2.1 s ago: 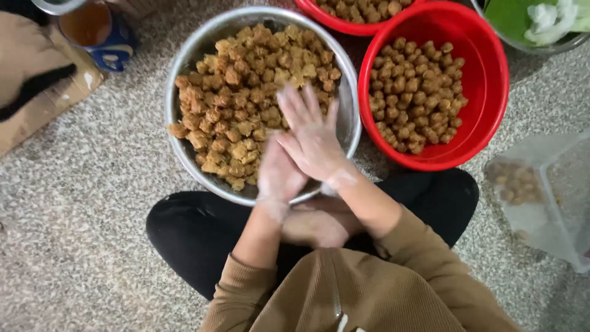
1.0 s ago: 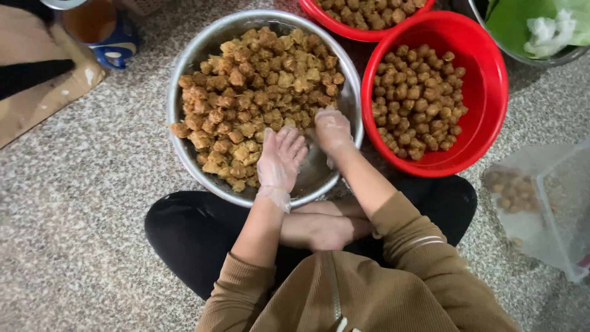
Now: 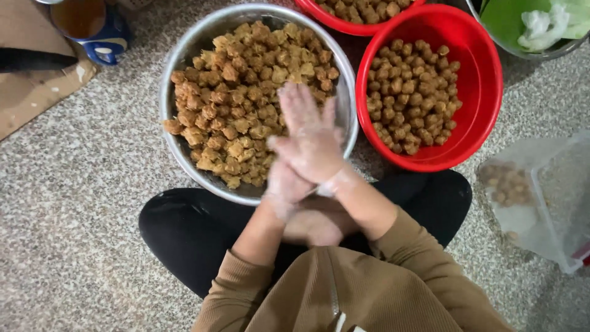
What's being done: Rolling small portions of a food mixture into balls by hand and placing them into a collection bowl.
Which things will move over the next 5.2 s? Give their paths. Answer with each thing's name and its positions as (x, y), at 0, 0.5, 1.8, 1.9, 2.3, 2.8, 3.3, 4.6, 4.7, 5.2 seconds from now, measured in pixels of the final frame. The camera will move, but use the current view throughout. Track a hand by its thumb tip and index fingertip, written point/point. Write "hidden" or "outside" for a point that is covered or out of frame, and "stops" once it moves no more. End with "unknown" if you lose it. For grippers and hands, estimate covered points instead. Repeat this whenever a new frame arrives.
left hand: (286, 148)/(297, 117) (257, 128)/(285, 121) (272, 124)/(294, 123) (270, 123)/(294, 121) (277, 131)/(291, 126) (281, 159)/(297, 129) (279, 124)/(303, 121) (276, 126)/(298, 126) (274, 126)/(297, 124) (269, 132)/(293, 119)
right hand: (265, 146)/(276, 92) (262, 161)/(257, 125) (315, 94)/(329, 95) (306, 113)/(314, 109) (280, 134)/(289, 92) (249, 188)/(250, 132) (266, 130)/(272, 85) (316, 87)/(325, 72) (314, 91)/(321, 82) (276, 138)/(288, 93)

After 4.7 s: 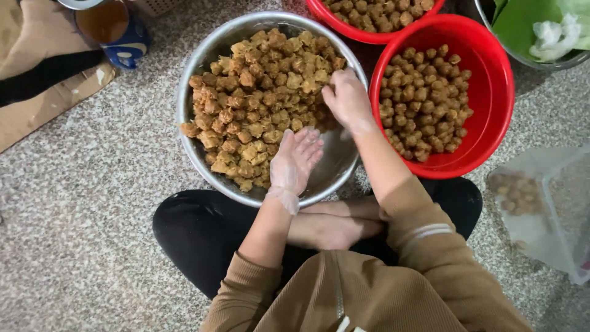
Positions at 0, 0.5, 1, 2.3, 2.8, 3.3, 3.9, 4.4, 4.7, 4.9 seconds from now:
brown food ball: hidden hidden hidden (330, 161) (331, 163) (434, 67) hidden hidden hidden hidden
left hand: (284, 131)/(307, 129) (279, 138)/(303, 125) (276, 156)/(291, 140) (307, 140)/(333, 135) (320, 143)/(334, 135) (301, 135)/(325, 135) (283, 128)/(315, 120) (281, 135)/(307, 120) (298, 140)/(299, 130) (297, 140)/(327, 137)
right hand: (324, 96)/(331, 88) (286, 144)/(299, 100) (261, 188)/(291, 125) (322, 172)/(329, 151) (322, 177)/(326, 158) (387, 104)/(380, 105) (292, 174)/(293, 138) (270, 192)/(276, 131) (265, 180)/(268, 140) (282, 150)/(283, 111)

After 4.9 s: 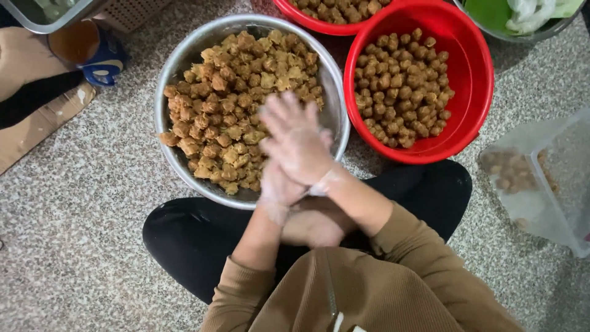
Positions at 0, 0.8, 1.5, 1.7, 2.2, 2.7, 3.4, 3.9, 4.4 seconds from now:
brown food ball: hidden hidden hidden hidden hidden hidden hidden (298, 155) (426, 90)
left hand: (274, 141)/(303, 135) (291, 143)/(307, 125) (279, 134)/(301, 132) (272, 133)/(293, 130) (258, 134)/(286, 117) (246, 157)/(262, 126) (247, 150)/(261, 133) (291, 143)/(302, 134) (277, 134)/(296, 132)
right hand: (259, 152)/(255, 114) (296, 164)/(298, 143) (312, 112)/(311, 103) (307, 112)/(310, 103) (271, 137)/(280, 98) (255, 159)/(274, 112) (254, 167)/(261, 120) (299, 161)/(297, 132) (424, 92)/(456, 84)

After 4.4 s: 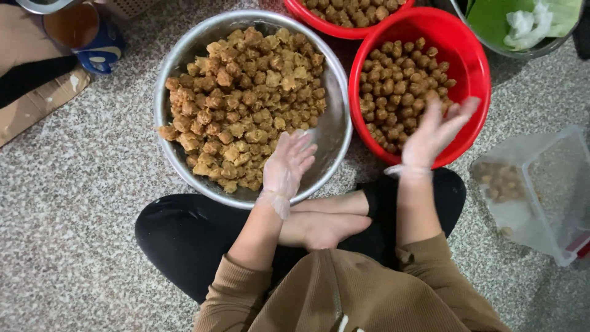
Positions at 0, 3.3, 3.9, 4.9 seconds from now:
left hand: (282, 133)/(299, 133) (273, 135)/(312, 127) (287, 135)/(305, 129) (273, 132)/(302, 124)
right hand: (430, 99)/(461, 93) (230, 160)/(234, 121) (354, 129)/(370, 114) (277, 154)/(285, 109)

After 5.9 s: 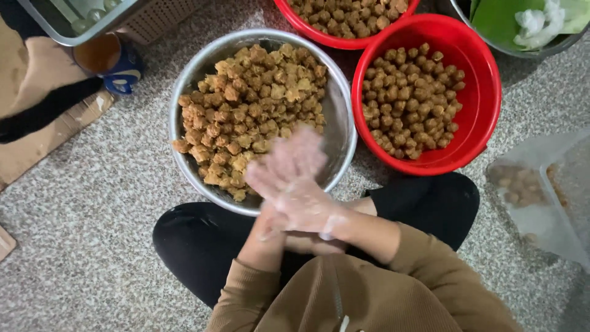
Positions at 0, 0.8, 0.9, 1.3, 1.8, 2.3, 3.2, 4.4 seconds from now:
left hand: (295, 163)/(292, 143) (265, 139)/(300, 128) (260, 138)/(289, 128) (268, 140)/(289, 136) (273, 139)/(294, 137) (282, 145)/(291, 134) (276, 149)/(300, 129) (270, 140)/(288, 136)
right hand: (266, 196)/(268, 143) (325, 137)/(341, 135) (369, 106)/(398, 96) (324, 130)/(322, 121) (300, 159)/(301, 148) (274, 157)/(284, 126) (247, 198)/(248, 144) (318, 142)/(319, 134)

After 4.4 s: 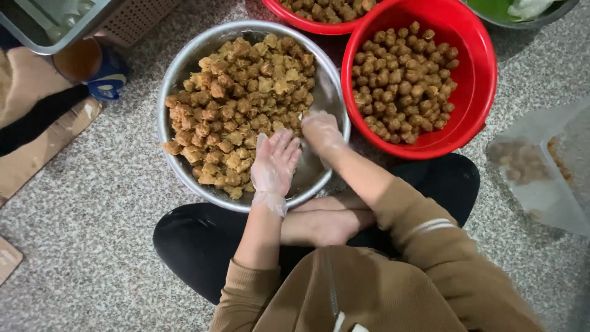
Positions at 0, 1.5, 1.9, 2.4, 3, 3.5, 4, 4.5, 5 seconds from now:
left hand: (260, 137)/(279, 131) (264, 162)/(292, 124) (259, 144)/(298, 129) (256, 136)/(279, 130) (256, 135)/(275, 130) (255, 137)/(291, 121) (261, 135)/(301, 122) (274, 150)/(302, 127) (260, 149)/(276, 138)
right hand: (312, 134)/(312, 125) (251, 195)/(240, 151) (277, 168)/(282, 158) (316, 109)/(317, 96) (299, 134)/(298, 125) (264, 178)/(258, 152) (254, 213)/(250, 139) (255, 168)/(252, 112) (261, 183)/(259, 129)

